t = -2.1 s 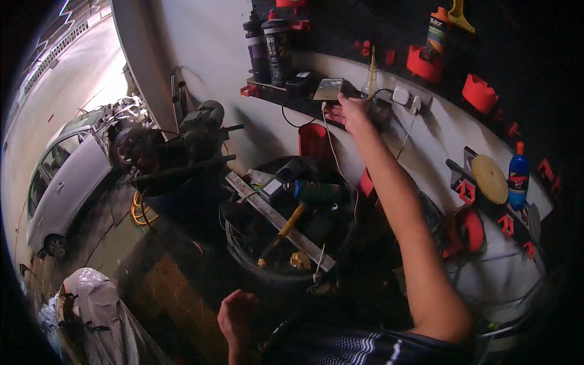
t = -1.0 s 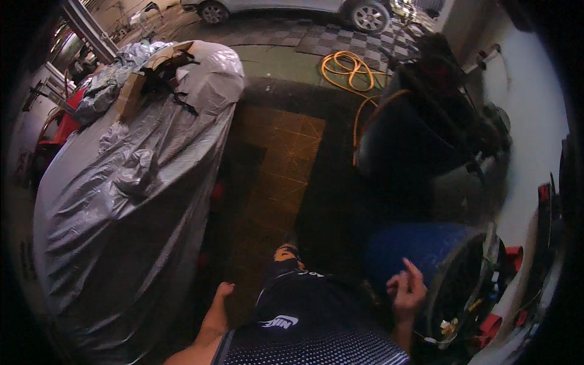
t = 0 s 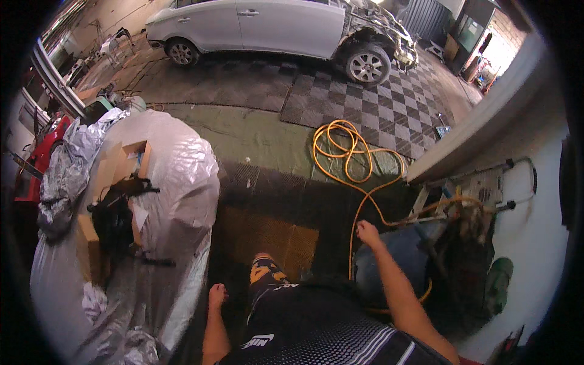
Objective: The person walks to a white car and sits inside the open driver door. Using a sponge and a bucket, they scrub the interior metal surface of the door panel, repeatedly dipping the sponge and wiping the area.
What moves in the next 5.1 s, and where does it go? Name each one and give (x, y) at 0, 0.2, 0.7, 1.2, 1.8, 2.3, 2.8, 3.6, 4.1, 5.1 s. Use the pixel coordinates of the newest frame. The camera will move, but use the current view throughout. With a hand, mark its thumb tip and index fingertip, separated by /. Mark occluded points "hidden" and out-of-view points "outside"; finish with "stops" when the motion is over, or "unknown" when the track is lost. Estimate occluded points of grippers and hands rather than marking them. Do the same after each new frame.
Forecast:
left hand: (222, 284)/(225, 286) (223, 264)/(226, 266) (184, 146)/(182, 147) (191, 133)/(187, 137) (171, 74)/(168, 79) (173, 76)/(173, 77) (145, 81)/(146, 82) (116, 68)/(116, 72) (120, 57)/(120, 59) (128, 42)/(129, 43)
right hand: (358, 225)/(358, 225) (335, 175)/(333, 174) (322, 207)/(325, 209) (275, 75)/(278, 78) (250, 61)/(252, 62) (227, 39)/(229, 39) (157, 34)/(157, 36) (131, 43)/(133, 46) (137, 39)/(137, 42) (139, 33)/(139, 34)

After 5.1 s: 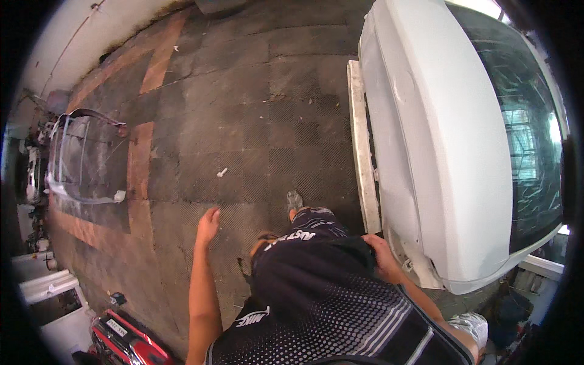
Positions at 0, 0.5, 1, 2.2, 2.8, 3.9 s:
left hand: (217, 212)/(216, 208) (186, 197)/(188, 200) (225, 32)/(224, 34) outside outside (470, 20)/(469, 21)
right hand: (366, 238)/(359, 241) (335, 182)/(325, 181) (292, 137)/(283, 134) (357, 28)/(357, 32) (391, 26)/(388, 31) (442, 39)/(441, 40)

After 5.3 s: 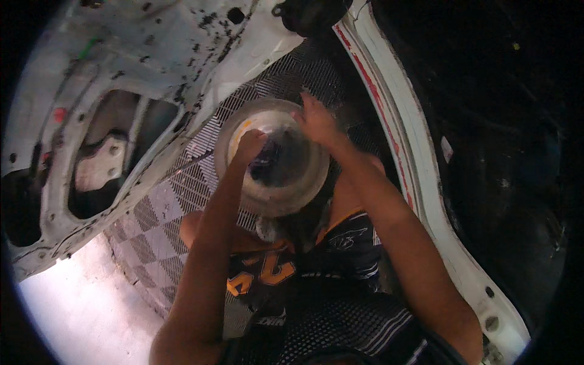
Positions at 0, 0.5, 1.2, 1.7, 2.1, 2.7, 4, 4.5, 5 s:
small dark scrubbing sponge: hidden (285, 135) (296, 118) (330, 93) (275, 56) (274, 55) (321, 40) (320, 46) (309, 52)
left hand: (265, 136)/(264, 138) (285, 141)/(284, 135) (282, 133)/(287, 133) (285, 149)/(289, 157) (253, 66)/(253, 59) (215, 149)/(203, 139) (220, 147)/(203, 136) (220, 148)/(203, 136) (218, 149)/(199, 138)
right hand: (294, 114)/(304, 93) (292, 112)/(297, 106) (300, 119)/(300, 121) (334, 91)/(335, 85) (239, 64)/(267, 51) (249, 62)/(271, 52) (311, 33)/(318, 32) (313, 37)/(321, 39) (304, 49)/(310, 48)

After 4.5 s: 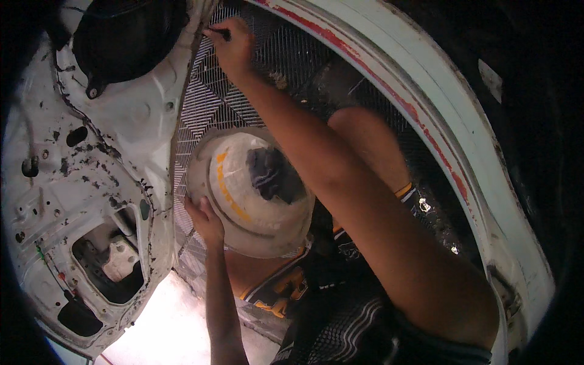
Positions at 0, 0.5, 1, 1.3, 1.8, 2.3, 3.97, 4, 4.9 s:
small dark scrubbing sponge: (220, 34) (225, 45) (194, 37) (228, 51) (239, 55) (208, 31) (209, 4) (205, 5) (194, 39)
left hand: (203, 199)/(186, 193) (202, 201)/(184, 197) (206, 198)/(185, 195) (206, 199)/(181, 195) (289, 183)/(287, 184) (186, 57)/(186, 49) (194, 193)/(181, 188) (193, 195)/(181, 190) (189, 193)/(176, 189)
right hand: (202, 32)/(212, 26) (217, 46)/(222, 39) (195, 27)/(192, 27) (237, 48)/(245, 45) (242, 52)/(247, 44) (207, 16)/(215, 9) (192, 1)/(205, 2) (192, 1)/(204, 1) (187, 36)/(195, 34)

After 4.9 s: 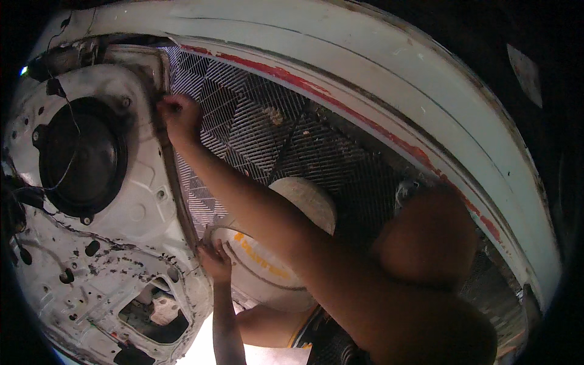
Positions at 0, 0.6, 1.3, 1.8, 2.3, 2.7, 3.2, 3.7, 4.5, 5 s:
small dark scrubbing sponge: (167, 105) (169, 73) (181, 77) (155, 61) (160, 63) (156, 73) (158, 61) (168, 74) (162, 69) (150, 62)
right hand: (160, 105)/(166, 100) (162, 74)/(173, 64) (181, 64)/(181, 58) (144, 64)/(149, 58) (148, 65)/(151, 60) (154, 82)/(157, 73) (146, 67)/(149, 63) (158, 77)/(161, 73) (154, 74)/(157, 68) (139, 66)/(141, 61)

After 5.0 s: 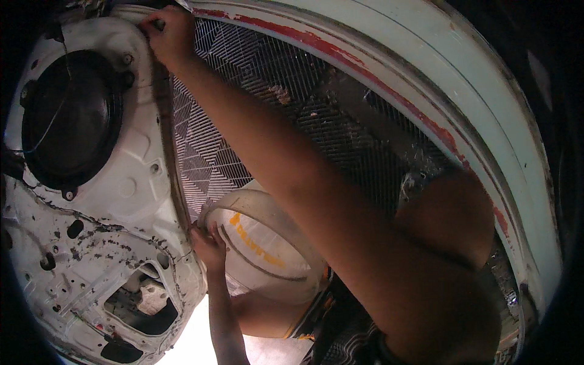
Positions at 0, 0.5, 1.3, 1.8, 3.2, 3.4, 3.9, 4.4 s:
small dark scrubbing sponge: (156, 25) (179, 45) (174, 61) (173, 59) (173, 65) (178, 50) (173, 95) (167, 87)
right hand: (144, 29)/(147, 24) (167, 43)/(170, 42) (167, 62)/(172, 60) (163, 56)/(166, 55) (170, 64)/(175, 64) (170, 51)/(172, 54) (168, 89)/(173, 85) (162, 97)/(167, 89)

